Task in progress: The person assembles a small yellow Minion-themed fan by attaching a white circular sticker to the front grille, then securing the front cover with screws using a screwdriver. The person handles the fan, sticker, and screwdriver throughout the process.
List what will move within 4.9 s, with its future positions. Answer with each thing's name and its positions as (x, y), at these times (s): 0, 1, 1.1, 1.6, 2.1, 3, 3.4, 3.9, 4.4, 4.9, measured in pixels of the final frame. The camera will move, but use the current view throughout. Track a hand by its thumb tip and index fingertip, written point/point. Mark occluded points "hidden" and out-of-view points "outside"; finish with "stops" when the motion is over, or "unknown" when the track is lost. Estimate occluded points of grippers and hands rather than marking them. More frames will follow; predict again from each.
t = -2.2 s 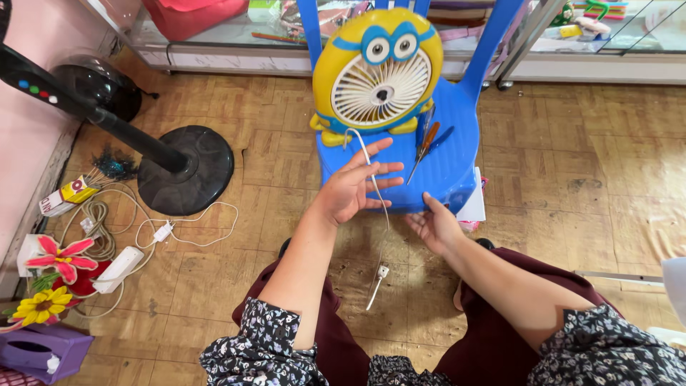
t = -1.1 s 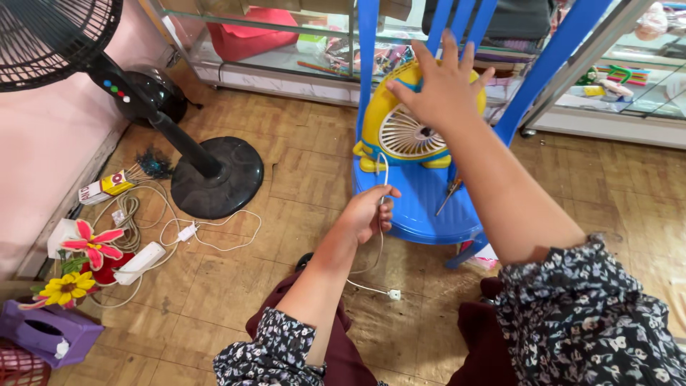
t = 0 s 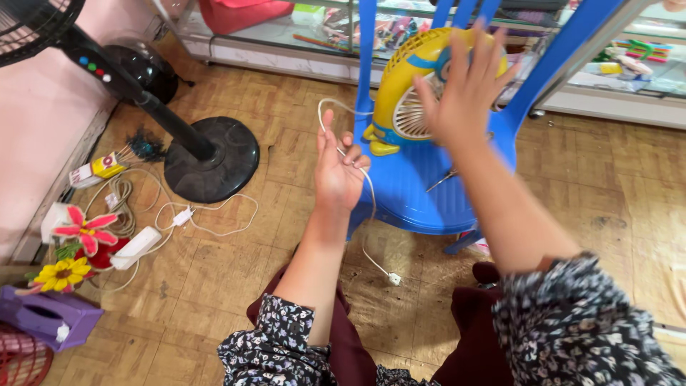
yellow Minion fan: (427, 91) (427, 91) (427, 91) (427, 91) (427, 91) (427, 91) (433, 90) (437, 83) (437, 88) (442, 82)
white power cord with plug: (352, 163) (472, 160) (462, 160) (351, 100) outside (509, 78) (512, 111) stops
orange-handled screwdriver: (442, 180) (442, 180) (442, 180) (442, 180) (442, 180) (442, 180) (451, 171) (458, 159) (523, 149) (483, 169)
left hand: (327, 134)/(327, 113) (450, 215)/(459, 191) (440, 187)/(443, 200) (241, 121)/(251, 125) (313, 91)/(327, 73) (354, 103)/(344, 89) (366, 103)/(353, 82) (378, 134)/(364, 108) (373, 135)/(357, 111) (412, 147)/(417, 135)
right hand: (418, 80)/(458, 35) (507, 173)/(495, 185) (501, 170)/(494, 177) (528, 144)/(531, 149) (550, 74)/(550, 69) (502, 99)/(513, 85) (471, 163)/(463, 156) (472, 179)/(468, 158) (523, 164)/(531, 160) (491, 179)/(496, 177)

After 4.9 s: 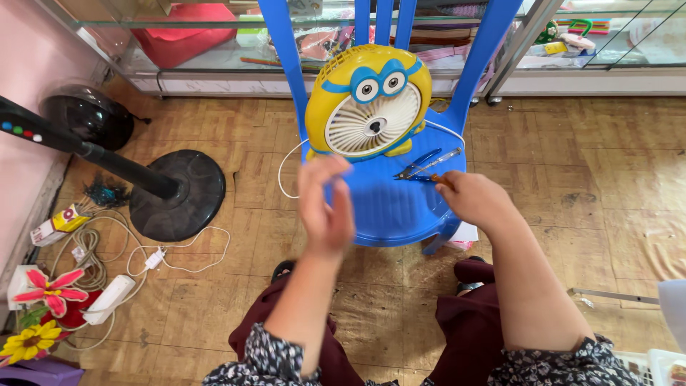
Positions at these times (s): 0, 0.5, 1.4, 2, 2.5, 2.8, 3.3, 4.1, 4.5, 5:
yellow Minion fan: (368, 105) (368, 105) (368, 106) (370, 110) (373, 107) (370, 108) (365, 109) (367, 122) (370, 176) (367, 182)
orange-handled screwdriver: (431, 178) (455, 148) (381, 191) (377, 191) (425, 166) (444, 169) (423, 158) (484, 122) (474, 100) (429, 108)
blue-handled cutting pliers: (416, 169) (416, 169) (416, 169) (416, 169) (416, 169) (416, 169) (420, 169) (456, 139) (449, 109) (408, 102)
clear-handled tester screwdriver: (438, 161) (438, 161) (438, 161) (438, 161) (438, 161) (438, 161) hidden hidden hidden (413, 79)
left hand: (341, 180)/(343, 167) (427, 303)/(426, 295) (315, 166)/(308, 141) (315, 169)/(312, 152) (347, 159)/(309, 131) (339, 153)/(310, 127) (329, 149)/(307, 128) (325, 166)/(307, 143) (321, 180)/(315, 170) (317, 184)/(315, 175)
right hand: (439, 187)/(446, 183) (457, 159)/(463, 153) (391, 203)/(392, 195) (384, 203)/(385, 196) (432, 179)/(434, 173) (448, 184)/(450, 183) (440, 186)/(434, 169) (468, 159)/(481, 144) (453, 136)/(469, 124) (421, 125)/(429, 113)

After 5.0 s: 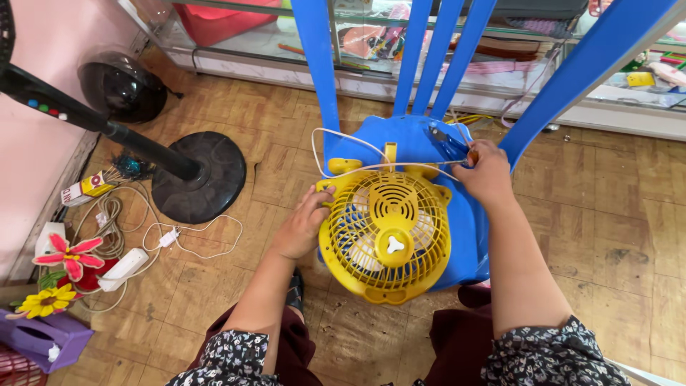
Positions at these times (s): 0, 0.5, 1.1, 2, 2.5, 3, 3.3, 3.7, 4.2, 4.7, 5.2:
yellow Minion fan: (384, 231) (388, 231) (390, 232) (385, 208) (384, 210) (393, 188) (394, 205) (395, 193) (385, 202) (380, 205) (385, 210)
white power cord with plug: (381, 165) (381, 165) (381, 165) (381, 165) (381, 165) (381, 165) (381, 165) (381, 165) (381, 165) (459, 283) (477, 177)
orange-handled screwdriver: (471, 153) (469, 156) (455, 164) (450, 188) stops
blue-handled cutting pliers: (446, 142) (447, 167) stops
clear-handled tester screwdriver: (456, 145) (461, 150) (461, 150) (510, 250) (452, 270) (455, 270) (458, 274) (463, 279) (465, 264) (505, 381) (482, 245)
left hand: (330, 220)/(328, 212) (323, 209)/(328, 208) (352, 189)/(357, 177) (324, 198)/(313, 189) (356, 256)/(346, 228) (358, 253)/(342, 208) (348, 230)/(346, 204) (365, 262)/(343, 215) (365, 263)/(348, 236) stops
right hand: (457, 166)/(469, 154) (461, 169)/(476, 168) (480, 177)/(476, 156) (507, 209)/(499, 212) (418, 259)/(437, 251) (422, 252)/(439, 242) (423, 257)/(423, 238) (432, 251)/(445, 244) (434, 255)/(451, 255) (494, 288)/(502, 296) (487, 234)/(492, 233)

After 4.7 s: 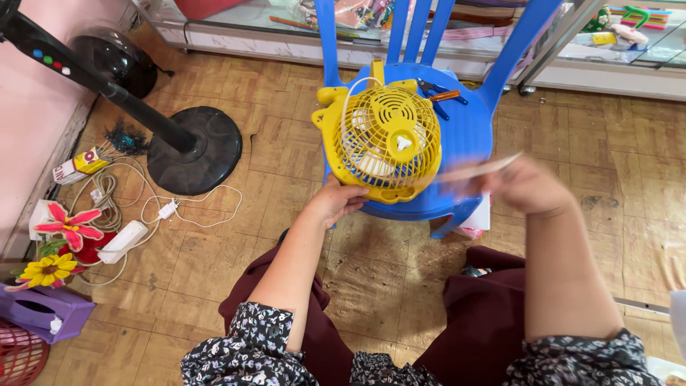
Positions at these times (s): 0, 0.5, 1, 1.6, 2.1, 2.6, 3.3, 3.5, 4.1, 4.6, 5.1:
yellow Minion fan: (381, 139) (385, 142) (388, 138) (378, 138) (386, 126) stops
white power cord with plug: (456, 175) (467, 108) (471, 104) (426, 155) (428, 164) (375, 244) (415, 226) stops
clear-handled tester screwdriver: (495, 166) (476, 147) (494, 129) (469, 125) (464, 147) (462, 153) (458, 164) (450, 166) (447, 172) stops
left hand: (366, 189)/(356, 175) (366, 188)/(352, 173) (342, 159)/(340, 154) (402, 229)/(401, 229) (365, 163)/(356, 160) (365, 161)/(364, 150) (410, 202)/(407, 188) stops
right hand: (485, 172)/(491, 181) (477, 158)/(481, 160) (499, 146)/(498, 142) (463, 146)/(465, 149) (462, 160)/(469, 138) (388, 240)/(379, 225) (456, 160)/(461, 161) (445, 164)/(451, 163) (444, 176)/(448, 167) (444, 177)/(446, 168) (441, 175)/(441, 164)

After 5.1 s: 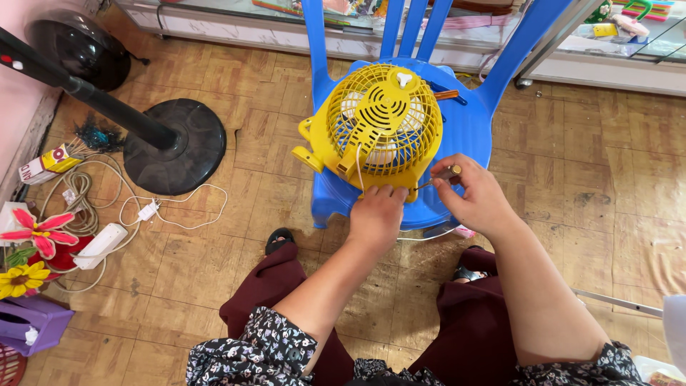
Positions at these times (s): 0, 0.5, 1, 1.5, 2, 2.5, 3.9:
clear-handled tester screwdriver: (439, 177) (434, 173) (433, 172) (436, 171) (429, 176) (426, 177) (424, 170)
left hand: (399, 207)/(403, 194) (400, 207)/(403, 194) (401, 206)/(402, 196) (397, 205)/(399, 195) (405, 210)/(400, 195) (403, 208)/(399, 194) (423, 184)/(412, 180)
right hand: (437, 183)/(437, 172) (433, 178)/(436, 147) (445, 165)/(438, 151) (440, 162)/(444, 151) (431, 169)/(439, 158) (438, 175)/(429, 158) (422, 171)/(431, 153)

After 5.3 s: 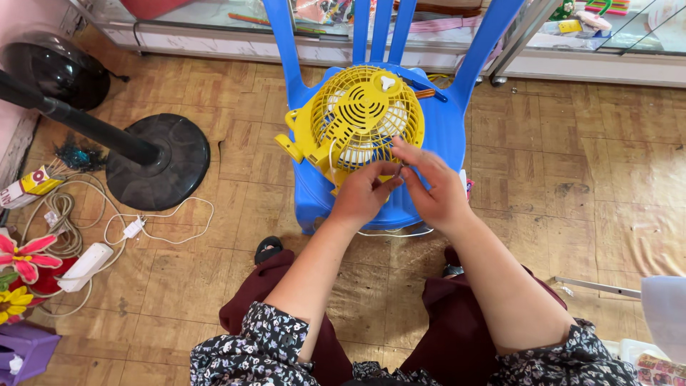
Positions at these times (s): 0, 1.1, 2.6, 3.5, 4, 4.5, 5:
clear-handled tester screwdriver: (397, 172) (398, 173) (398, 165) (396, 169) (429, 160) (414, 183) hidden
left hand: (401, 182)/(398, 171) (403, 184)/(395, 175) (392, 178)/(390, 165) (396, 182)/(396, 173) (387, 194)/(383, 190) (387, 184)/(373, 182) (392, 176)/(378, 181)
right hand: (404, 174)/(399, 155) (402, 170)/(400, 152) (397, 168)/(396, 147) (402, 163)/(400, 142) (438, 142)/(445, 129) (419, 153)/(430, 141) (397, 170)/(396, 160)

